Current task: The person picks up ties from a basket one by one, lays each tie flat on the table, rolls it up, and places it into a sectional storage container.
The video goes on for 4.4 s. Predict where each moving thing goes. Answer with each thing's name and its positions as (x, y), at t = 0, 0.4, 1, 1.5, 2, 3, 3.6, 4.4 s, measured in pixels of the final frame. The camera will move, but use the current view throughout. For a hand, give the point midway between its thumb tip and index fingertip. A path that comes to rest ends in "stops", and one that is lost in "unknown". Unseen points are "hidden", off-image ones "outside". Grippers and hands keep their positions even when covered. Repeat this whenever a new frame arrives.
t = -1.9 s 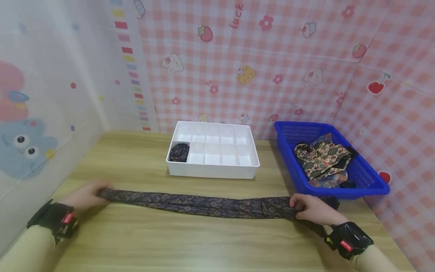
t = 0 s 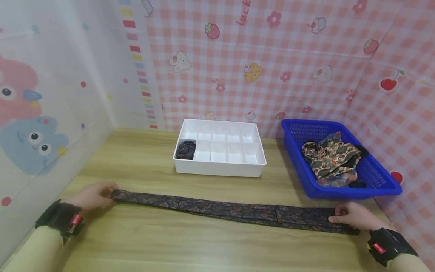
dark paisley tie: (231, 211) (229, 211) (245, 213) (245, 213) (246, 213) (256, 214) (266, 215) (268, 214)
left hand: (122, 196) (123, 196) (132, 181) (146, 187) (137, 178) (144, 196) (162, 192) (165, 190)
right hand: (327, 216) (291, 208) (144, 186) (141, 187) (140, 190) (158, 196) (161, 193) (167, 193)

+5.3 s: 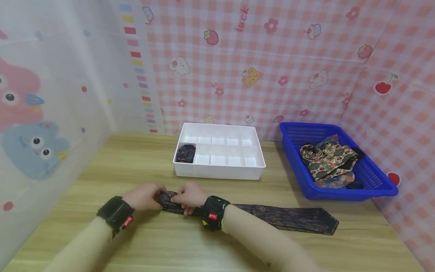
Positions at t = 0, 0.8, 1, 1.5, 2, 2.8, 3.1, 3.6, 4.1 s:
dark paisley tie: (262, 214) (262, 213) (259, 209) (260, 208) (256, 207) (199, 206) (200, 204) (191, 199) (203, 204)
left hand: (166, 198) (177, 204) (173, 203) (190, 190) (189, 203) (197, 195) (194, 200) (189, 193) (200, 197)
right hand: (178, 199) (189, 202) (187, 198) (191, 192) (201, 198) (199, 197) (206, 200) (197, 198) (209, 200)

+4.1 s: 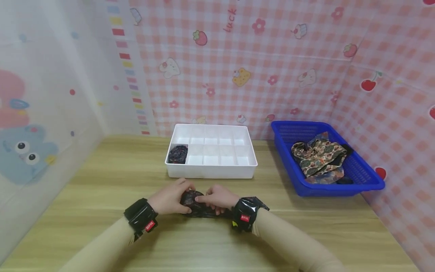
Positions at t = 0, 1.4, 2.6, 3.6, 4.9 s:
dark paisley tie: (196, 205) (201, 211) (209, 211) (212, 209) (202, 212)
left hand: (193, 198) (191, 206) (208, 196) (211, 206) (202, 209)
right hand: (202, 200) (202, 202) (216, 205) (218, 207) (214, 212)

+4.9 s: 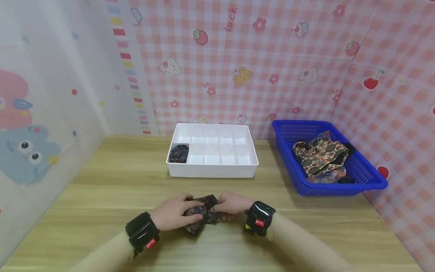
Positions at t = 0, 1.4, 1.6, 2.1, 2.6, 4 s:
dark paisley tie: (203, 212) (200, 204) (200, 204) (200, 202) (198, 198) hidden
left hand: (203, 208) (198, 200) (198, 198) (198, 201) (197, 197) unknown
right hand: (215, 211) (213, 206) (212, 207) (214, 208) (210, 208) (211, 202)

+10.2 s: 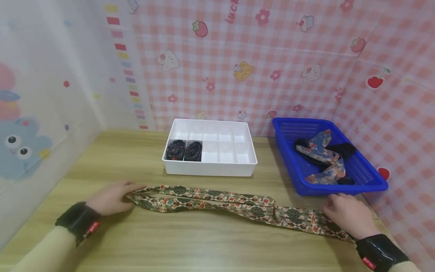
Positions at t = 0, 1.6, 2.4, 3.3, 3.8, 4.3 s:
beige, green and red patterned tie: (228, 204) (194, 206) (196, 211) (201, 211) (192, 206) (181, 209)
left hand: (143, 191) (140, 173) (147, 189) (120, 169) unknown
right hand: (311, 205) (246, 213) (250, 224) (237, 228) (258, 230) (193, 202)

